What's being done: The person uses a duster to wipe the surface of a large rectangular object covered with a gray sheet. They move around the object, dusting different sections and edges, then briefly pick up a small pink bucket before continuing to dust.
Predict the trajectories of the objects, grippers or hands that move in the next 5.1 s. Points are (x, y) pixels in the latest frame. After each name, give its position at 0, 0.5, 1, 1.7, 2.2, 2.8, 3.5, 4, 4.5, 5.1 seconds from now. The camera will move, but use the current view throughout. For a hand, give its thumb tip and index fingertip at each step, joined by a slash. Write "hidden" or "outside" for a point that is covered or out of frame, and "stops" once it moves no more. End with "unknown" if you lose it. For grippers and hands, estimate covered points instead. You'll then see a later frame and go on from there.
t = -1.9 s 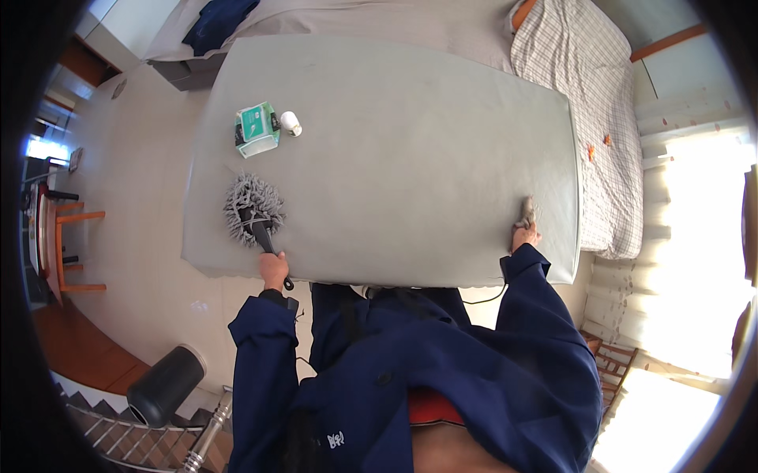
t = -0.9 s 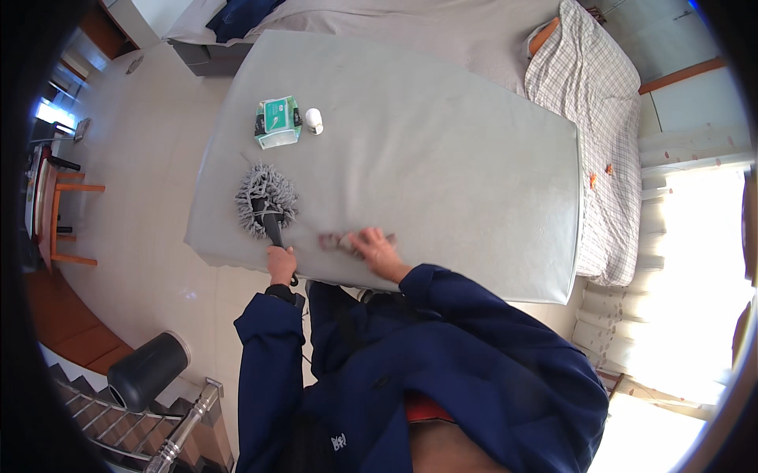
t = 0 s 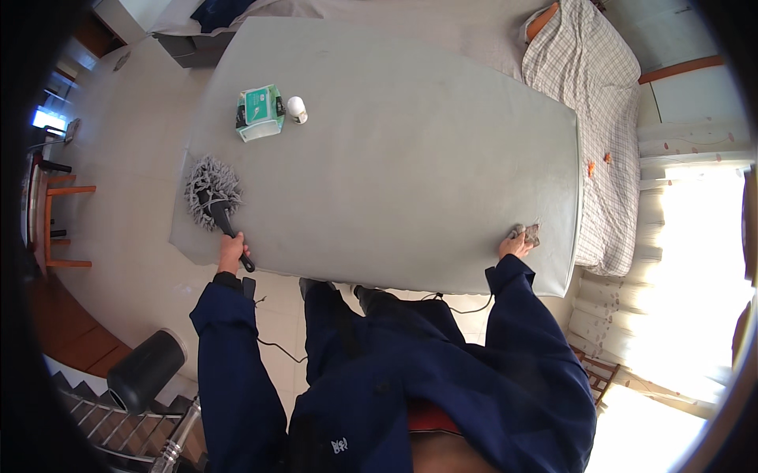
gray fluffy duster with black handle: (217, 203) (219, 203) (221, 205) (221, 208) (231, 273) (233, 243) (301, 210) (373, 168) (402, 191) (430, 219)
small gray-brown rag: (525, 234) (462, 138) (362, 116) (343, 296) (496, 189) (414, 226) (406, 238) (438, 233) (397, 259) (365, 272)
left hand: (240, 231)/(238, 237) (244, 235)/(244, 245) (248, 236)/(247, 247) (241, 237)/(241, 241) (253, 306)/(253, 315) (249, 286)/(247, 295) (291, 261)/(285, 265) (370, 213)/(363, 216) (395, 234)/(396, 228) (378, 263)/(379, 266)
right hand: (511, 239)/(521, 230) (454, 156)/(457, 138) (377, 141)/(360, 123) (370, 292)/(350, 286) (492, 200)/(498, 185) (435, 245)/(425, 237) (429, 260)/(418, 249) (435, 260)/(434, 245) (395, 277)/(390, 249) (419, 283)/(420, 268)

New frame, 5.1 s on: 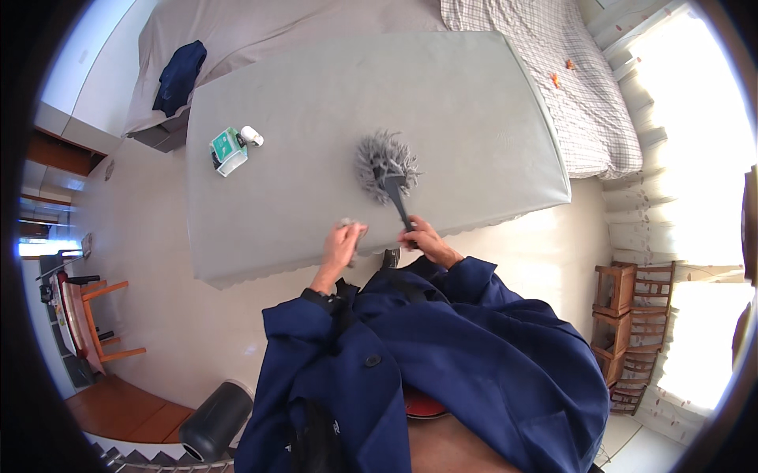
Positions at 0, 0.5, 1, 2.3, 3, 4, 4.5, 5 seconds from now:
gray fluffy duster with black handle: (390, 175) (403, 193) (421, 200) (452, 152) (485, 183) (509, 158) (411, 193) (418, 157)
small gray-brown rag: (351, 240) (301, 326) (297, 322) (305, 325) hidden (307, 260) (306, 255) (305, 261)
left hand: (357, 227)/(362, 232) (301, 313)/(305, 317) (296, 309)/(292, 303) (305, 313)/(305, 314) (304, 301)/(303, 302) (310, 237)/(297, 237) (308, 235)/(301, 241) (308, 237)/(292, 236)
right hand: (404, 233)/(402, 222) (424, 232)/(430, 222) (427, 245)/(433, 229) (451, 183)/(457, 175) (504, 221)/(507, 223) (517, 192)/(520, 185) (453, 219)/(450, 207) (446, 198)/(448, 186)

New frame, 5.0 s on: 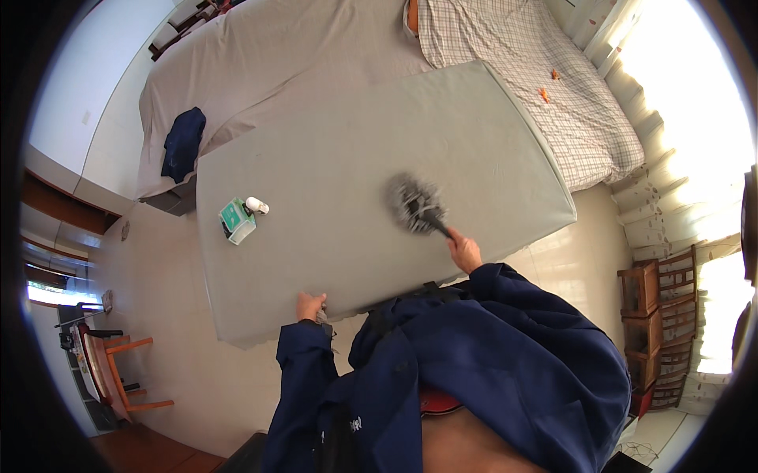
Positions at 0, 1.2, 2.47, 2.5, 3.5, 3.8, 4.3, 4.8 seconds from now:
gray fluffy duster with black handle: (418, 207) (456, 186) (477, 162) (465, 161) (547, 215) (442, 244) (540, 206) (432, 259)
small gray-brown rag: (323, 318) (323, 318) (323, 336) stops
left hand: (323, 295)/(309, 295) (325, 293)/(313, 296) (326, 309)/(306, 308) (326, 309)/(306, 308) (322, 309)/(307, 312) stops
right hand: (450, 242)/(451, 230) (481, 220)/(482, 212) (484, 192)/(487, 190) (475, 191)/(478, 188) (541, 244)/(544, 244) (477, 278)/(477, 267) (535, 236)/(539, 236) (481, 279)/(478, 269)

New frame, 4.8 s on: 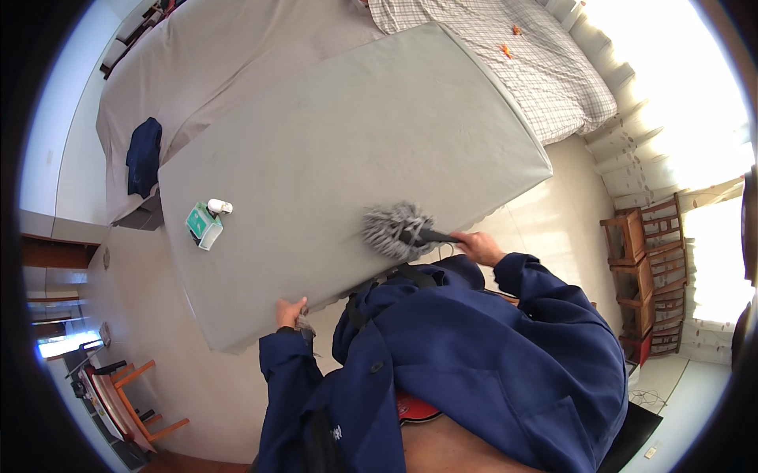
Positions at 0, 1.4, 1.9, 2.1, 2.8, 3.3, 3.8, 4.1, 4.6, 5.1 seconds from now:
gray fluffy duster with black handle: (405, 232) (508, 179) (362, 260) (344, 306) (402, 192) (280, 321) (354, 181) (312, 208) (255, 361) (233, 282)
small gray-brown rag: (304, 325) (322, 366) (316, 374) (314, 372) (315, 390) (320, 392) (325, 390) (336, 409) (350, 422) (345, 420)
left hand: (305, 300)/(292, 306) (314, 350)/(307, 355) (309, 359)/(307, 363) (310, 359)/(307, 362) (307, 379)/(304, 382) (311, 382)/(310, 386) (313, 378)/(312, 382) (325, 401)/(324, 405) (337, 416)/(339, 419) (329, 414)/(330, 417)
right hand: (459, 246)/(455, 236) (507, 215)/(512, 216) (402, 293)/(404, 283) (393, 318)/(388, 307) (411, 230)/(414, 210) (323, 322)/(304, 315) (382, 211)/(380, 196) (342, 238)/(336, 221) (281, 350)/(269, 348) (264, 294)/(254, 283)

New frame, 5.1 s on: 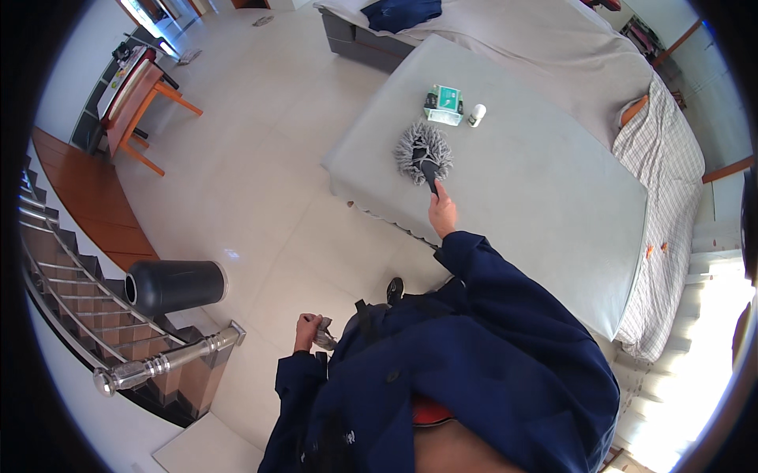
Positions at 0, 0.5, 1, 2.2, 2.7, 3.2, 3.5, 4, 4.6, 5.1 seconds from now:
gray fluffy duster with black handle: (425, 160) (315, 203) (355, 197) (359, 179) (501, 248) (416, 205) (503, 259) (454, 199) (414, 175) (429, 194)
small gray-brown rag: (323, 335) (318, 357) (314, 310) (295, 214) (278, 186) (282, 165) hidden hidden hidden (288, 169)
left hand: (319, 316)/(314, 318) (315, 341)/(314, 344) (312, 292)/(308, 293) (302, 195)/(297, 196) (291, 174)/(289, 174) (294, 158)/(291, 157) (299, 162)/(296, 162) (302, 166)/(297, 170) (299, 161)/(295, 165) (302, 162)/(300, 162)
right hand: (434, 194)/(438, 180) (356, 213)/(348, 204) (390, 227)/(384, 212) (390, 218)/(389, 208) (473, 265)/(466, 271) (406, 249)/(410, 253) (474, 267)/(469, 273) (446, 241)/(449, 245) (406, 209)/(409, 213) (419, 235)/(422, 240)

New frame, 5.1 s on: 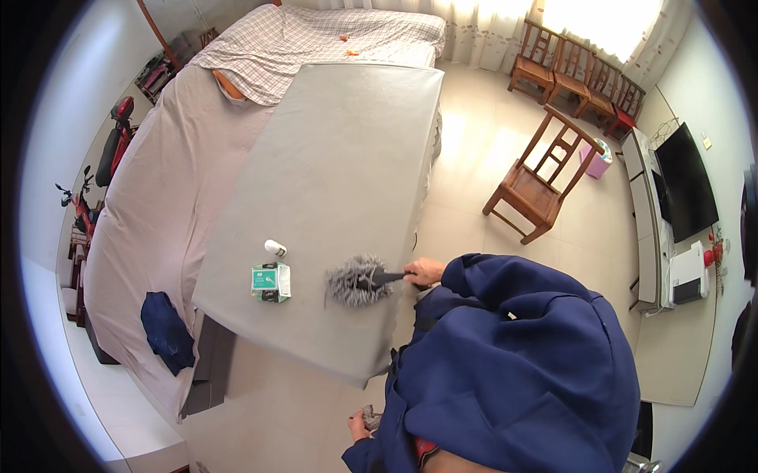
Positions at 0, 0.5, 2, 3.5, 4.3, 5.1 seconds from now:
gray fluffy duster with black handle: (365, 280) (395, 145) (451, 78) (377, 227) (425, 157) (404, 191)
small gray-brown rag: (372, 419) (388, 394) (415, 335) (290, 306) (345, 218) (381, 311)
green tissue pack: (271, 281) (271, 281) (271, 281) (276, 269) (341, 186) (357, 163)
small white bottle: (276, 248) (276, 248) (276, 248) (276, 248) (332, 159) (342, 133)
left hand: (361, 408)/(361, 410) (384, 379)/(383, 382) (395, 320)/(399, 338) (279, 284)/(260, 282) (338, 199)/(315, 196) (362, 297)/(359, 302)
right hand: (406, 280)/(409, 276) (428, 152)/(431, 153) (449, 96)/(449, 102) (423, 228)/(419, 225) (459, 173)/(456, 172) (441, 209)/(436, 206)

